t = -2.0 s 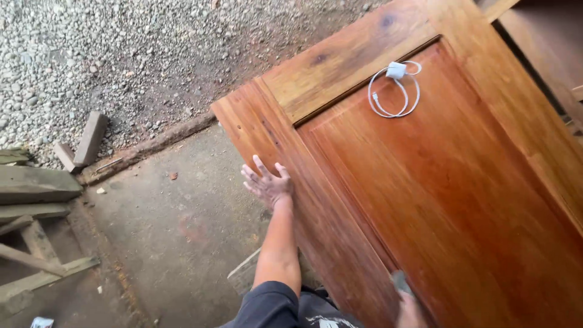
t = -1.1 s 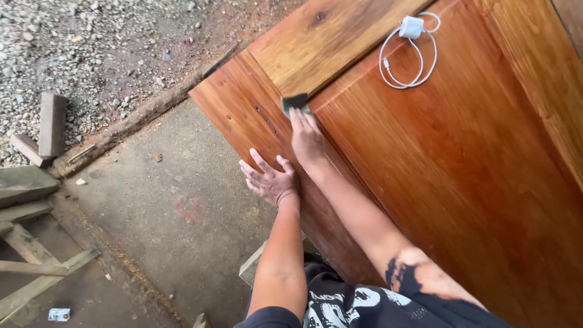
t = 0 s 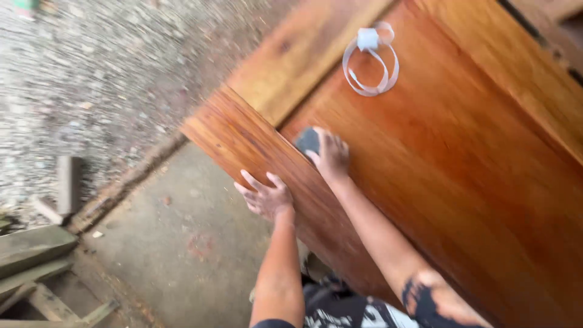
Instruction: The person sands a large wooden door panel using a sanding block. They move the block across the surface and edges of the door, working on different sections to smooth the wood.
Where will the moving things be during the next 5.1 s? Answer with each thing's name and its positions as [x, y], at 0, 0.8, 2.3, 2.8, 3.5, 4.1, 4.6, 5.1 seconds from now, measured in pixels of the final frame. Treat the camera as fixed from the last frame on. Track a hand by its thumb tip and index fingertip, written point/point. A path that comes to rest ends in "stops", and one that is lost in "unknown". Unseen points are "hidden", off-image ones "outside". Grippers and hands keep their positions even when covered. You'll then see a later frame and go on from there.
gray folded sanding pad: [308, 142] [317, 156] [362, 186] [377, 200] [335, 165] [335, 165] [330, 164] [450, 276]
white charger with cable: [370, 56] [370, 56] [370, 56] [370, 56] [370, 56] [469, 162] outside outside
left hand: [269, 173]/[243, 170] [273, 170]/[244, 167] [276, 171]/[248, 168] [273, 170]/[246, 168] [272, 170]/[247, 168] [339, 188]/[331, 166] [354, 187]/[338, 173] [463, 307]/[452, 291]
right hand: [308, 152]/[316, 127] [317, 163]/[321, 154] [362, 187]/[364, 188] [376, 202]/[379, 201] [358, 96]/[370, 75] [480, 207]/[482, 206] outside outside

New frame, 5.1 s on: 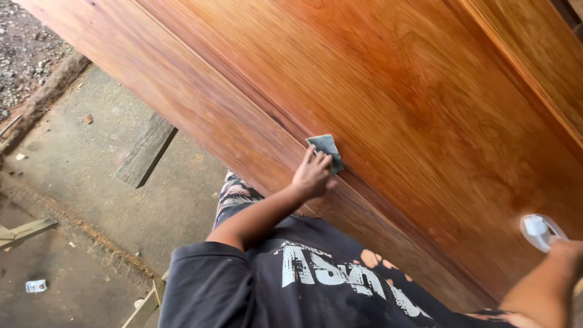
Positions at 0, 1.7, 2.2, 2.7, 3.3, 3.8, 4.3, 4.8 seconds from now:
gray folded sanding pad: [326, 152] [245, 116] [228, 110] [211, 104] [217, 119] [203, 88] [252, 145] [225, 123]
left hand: [334, 179]/[325, 166] [155, 214]/[151, 215] [51, 258]/[110, 238] outside [141, 181]/[148, 185] [187, 216]/[183, 221] [261, 136]/[240, 113] [258, 116]/[223, 97]
right hand: [528, 206]/[542, 198] [235, 144]/[230, 114] [237, 149]/[223, 116] [202, 147]/[194, 110] [202, 146]/[192, 119] [193, 112]/[183, 87] [285, 151]/[280, 137] [271, 153]/[264, 142]

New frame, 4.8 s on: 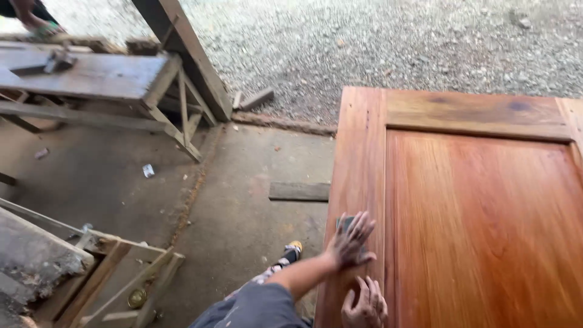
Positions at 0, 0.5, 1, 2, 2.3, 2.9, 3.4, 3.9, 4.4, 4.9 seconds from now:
gray folded sanding pad: [352, 235] [357, 244] [361, 216] [350, 223] [346, 229] [342, 168] [364, 112] [359, 99] [371, 92] [372, 90]
left hand: [377, 258]/[372, 223] [374, 271]/[371, 237] [381, 252]/[369, 213] [364, 250]/[361, 216] [359, 262]/[356, 226] [353, 179]/[350, 160] [375, 124]/[367, 105] [371, 113]/[366, 97] [381, 106]/[379, 90] [383, 102]/[378, 88]
right hand: [356, 289]/[361, 276] [354, 290]/[359, 282] [390, 279]/[404, 273] [385, 276]/[395, 271] stops

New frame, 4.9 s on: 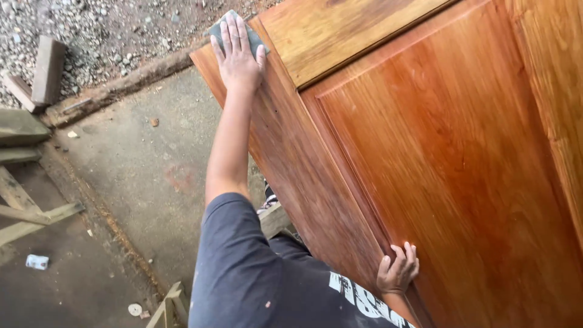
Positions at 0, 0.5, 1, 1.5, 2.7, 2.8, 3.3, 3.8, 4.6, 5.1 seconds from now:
gray folded sanding pad: [236, 36] [216, 61] [205, 62] [210, 68] [303, 175] [282, 133] [314, 161] [268, 98] [293, 138] [251, 55]
left hand: [265, 50]/[241, 22] [237, 71]/[215, 48] [227, 69]/[203, 47] [237, 79]/[210, 58] [310, 204]/[313, 161] [300, 157]/[291, 116] [339, 188]/[324, 147] [298, 110]/[269, 80] [318, 153]/[299, 123] [278, 64]/[253, 37]

